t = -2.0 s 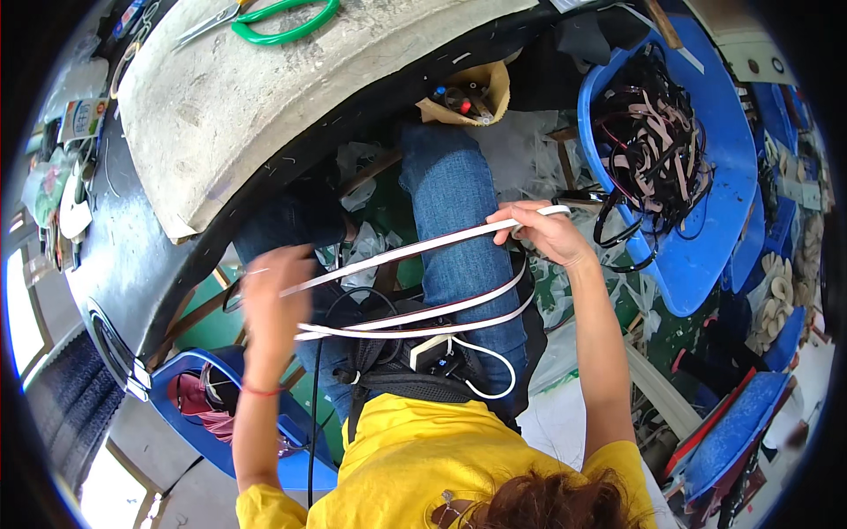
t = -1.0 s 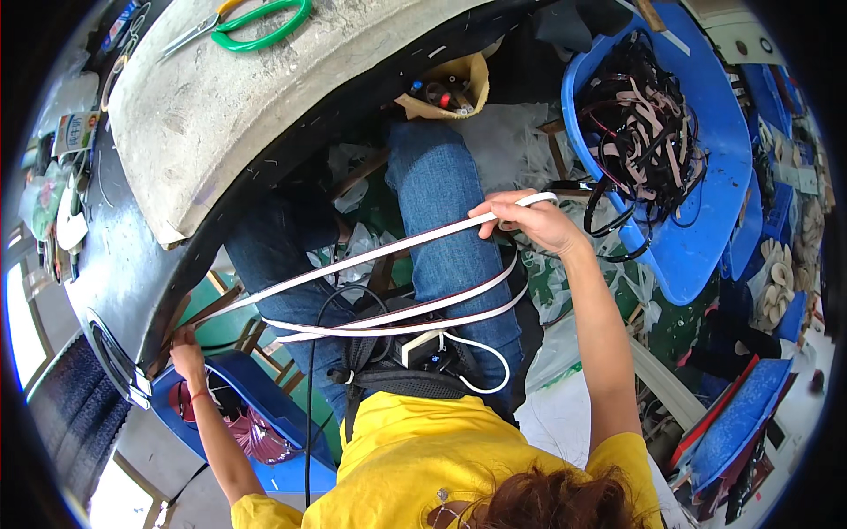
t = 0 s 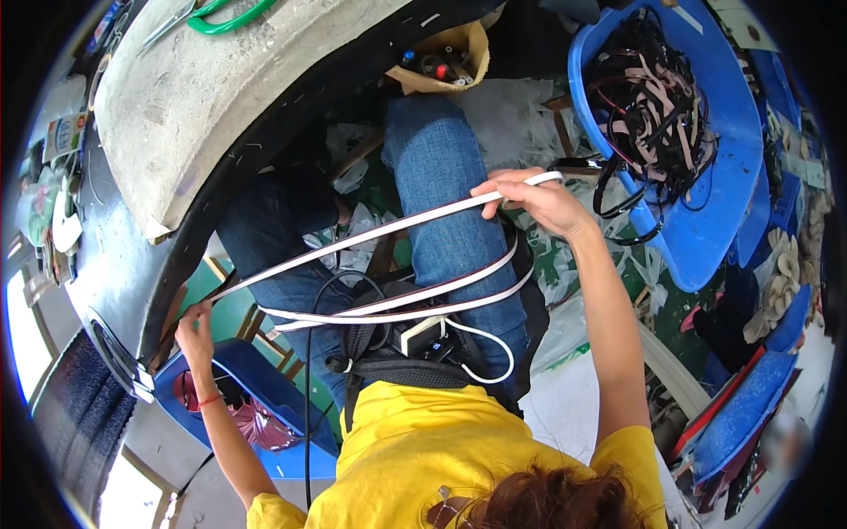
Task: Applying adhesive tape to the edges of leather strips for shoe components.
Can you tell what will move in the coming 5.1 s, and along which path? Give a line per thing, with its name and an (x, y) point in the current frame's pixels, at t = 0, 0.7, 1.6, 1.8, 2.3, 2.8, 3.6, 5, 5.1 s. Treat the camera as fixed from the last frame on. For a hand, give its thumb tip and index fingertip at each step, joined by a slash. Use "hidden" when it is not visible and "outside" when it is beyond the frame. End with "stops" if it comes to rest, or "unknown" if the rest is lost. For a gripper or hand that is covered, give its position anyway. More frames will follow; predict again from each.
dark leather strip with white tape: (371, 235) (412, 224) (460, 204) (418, 218) (358, 235) (438, 213) (367, 245) (377, 238) (378, 238)
left hand: (212, 304)/(211, 304) (384, 238)/(372, 240) (435, 212)/(424, 209) (394, 226)/(383, 228) (219, 292)/(215, 287) (418, 221)/(405, 225) (218, 308)/(215, 301) (247, 300)/(244, 309) (244, 302)/(241, 312)

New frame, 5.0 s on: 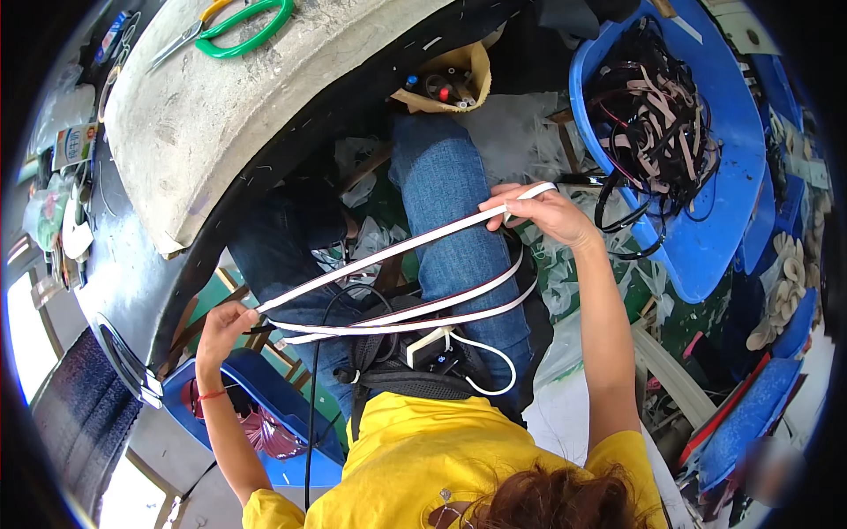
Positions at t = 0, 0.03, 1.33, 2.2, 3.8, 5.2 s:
thin white tape roll: (533, 193) (534, 193) (556, 223) (711, 297) hidden hidden
dark leather strip with white tape: (384, 254) (385, 254) (376, 257) (452, 284) stops
tangle of black and pink strips: (651, 122) (651, 122) (651, 122) (651, 122) (699, 166) (715, 175)
left hand: (256, 312)/(253, 321) (253, 314)/(251, 323) (216, 327)/(214, 331) (414, 339)/(415, 290) (372, 302)/(376, 266) unknown
right hand: (508, 204)/(484, 207) (507, 204)/(485, 207) (520, 218)/(527, 217) (736, 308)/(708, 279) unknown

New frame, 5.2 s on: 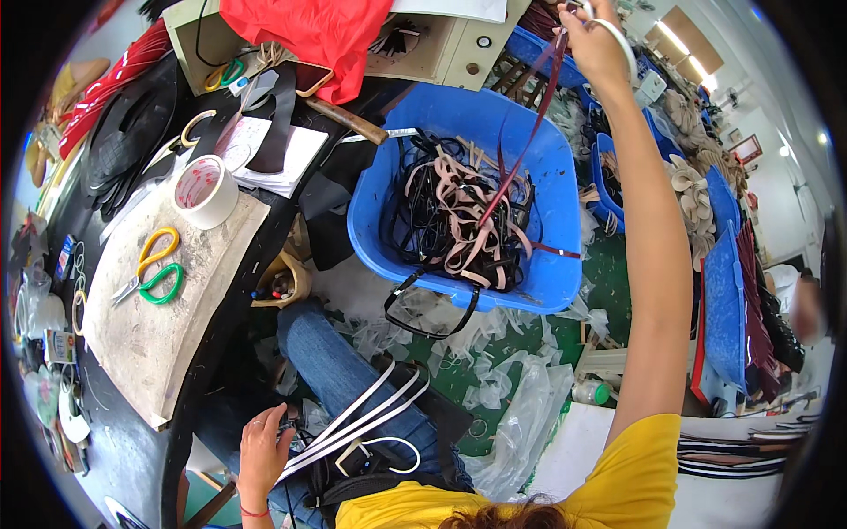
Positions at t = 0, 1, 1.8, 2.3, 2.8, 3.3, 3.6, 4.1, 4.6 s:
thin white tape roll: (611, 42) (528, 212) (420, 414) (498, 318) (552, 207) (424, 366) (447, 325) (383, 359) (446, 324)
pink leather strip: hidden (481, 236) (312, 427) (476, 363) (483, 240) (325, 404) (335, 386) (333, 380) (365, 365)
right hand: (562, 9)/outside (497, 207)/(509, 195) (350, 433)/(346, 408) (434, 318)/(440, 323) (498, 175)/(513, 157) (357, 377)/(360, 360) (403, 318)/(410, 304) (335, 354)/(339, 351) (400, 315)/(405, 303)

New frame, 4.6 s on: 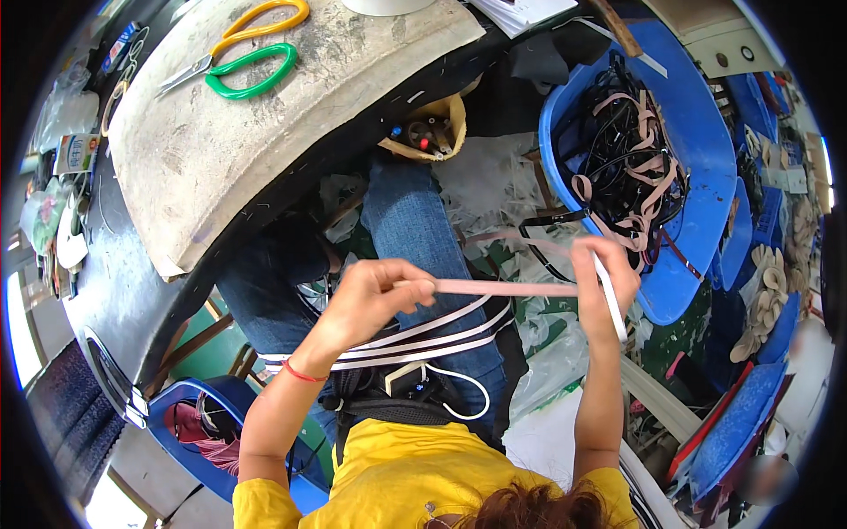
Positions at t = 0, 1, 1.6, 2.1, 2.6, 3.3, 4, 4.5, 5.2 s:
thin white tape roll: (609, 296) (494, 287) (496, 297) (505, 278) (511, 247) (503, 263) hidden hidden hidden
pink leather strip: (496, 287) (426, 288) (433, 282) (429, 276) (404, 283) (375, 291) (377, 268) (381, 260) (381, 267)
thick stack of white tape rolls: (388, 5) (388, 5) (388, 5) (388, 5) (388, 5) (388, 5) (388, 5) (388, 5) outside
left hand: (430, 285)/(431, 286) (417, 284)/(435, 280) (422, 279)/(432, 276) (414, 274)/(418, 279) (347, 294)/(344, 299) (287, 322)/(285, 323) (237, 333)/(237, 328) (235, 326)/(237, 317) (290, 277)/(259, 234)
right hand: (566, 253)/(576, 242) (438, 286)/(406, 243) (442, 282)/(435, 242) (455, 265)/(461, 267) (477, 251)/(459, 260) (463, 261)/(470, 257) (541, 285)/(534, 297) (554, 223)/(553, 210) outside

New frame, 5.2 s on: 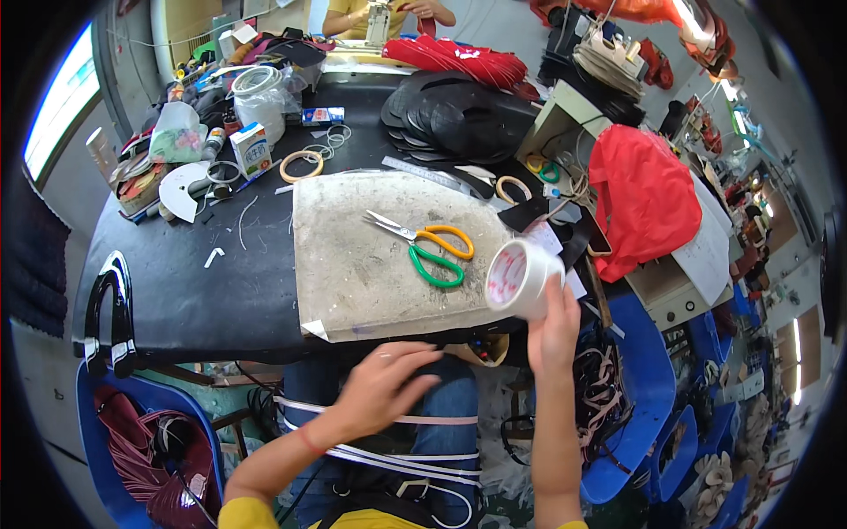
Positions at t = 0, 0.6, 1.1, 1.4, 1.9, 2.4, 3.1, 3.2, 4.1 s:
thick stack of white tape rolls: (523, 279) (555, 383) (506, 260) stops
thin white tape roll: hidden (345, 352) (413, 346) (456, 403) (354, 339) (416, 352) (447, 410) (446, 416) (428, 432)
thin white tape roll: hidden (359, 352) (424, 346) (466, 403) (576, 255) (519, 245) stops
left hand: (433, 383)/(436, 356) (362, 398)/(360, 383) (427, 389)/(421, 371) (450, 449)/(448, 437) (332, 365)/(337, 351) (383, 375)/(386, 356) (427, 398)/(426, 381) (427, 391)/(423, 381) (394, 428)/(413, 424)
right hand: (558, 275)/(540, 266) (544, 405)/(561, 370) (452, 321)/(463, 295) (444, 435)/(447, 421) (567, 288)/(568, 273) (453, 354)/(451, 329) (472, 418)/(472, 401) (477, 417)/(467, 404) (451, 443)/(456, 423)

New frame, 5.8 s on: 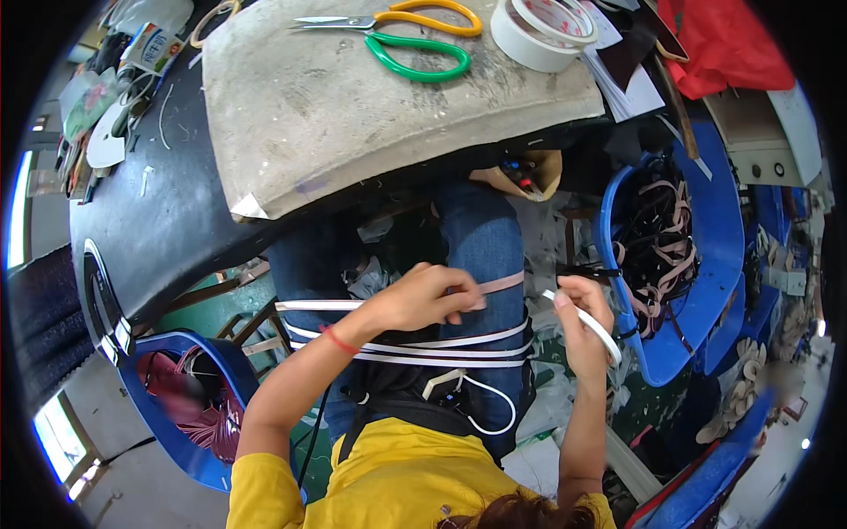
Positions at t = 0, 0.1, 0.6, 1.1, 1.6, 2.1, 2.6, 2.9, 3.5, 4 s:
pink leather strip: (496, 284) (505, 281) (507, 308) (494, 288) (498, 282) (478, 281) (407, 279) (393, 285) (435, 302) (410, 296)
thin white tape roll: (590, 327) (583, 325) (603, 315) (555, 306) (568, 292) (565, 276) (563, 277) (564, 278) (594, 339) (565, 359)
left hand: (468, 297)/(469, 299) (489, 291)/(490, 292) (477, 306)/(482, 295) (491, 279)/(491, 288) (476, 288)/(475, 290) (444, 282)/(438, 287) (264, 278)/(266, 277) (202, 288)/(204, 286) (258, 298)/(260, 300) (280, 290)/(281, 286)
right hand: (558, 297)/(560, 283) (548, 298)/(549, 283) (562, 285)/(559, 269) (511, 284)/(506, 265) (527, 285)/(529, 275) (529, 271)/(513, 277) (532, 271)/(514, 274) (529, 274)/(512, 276) (577, 302)/(576, 306) (556, 327)/(561, 329)

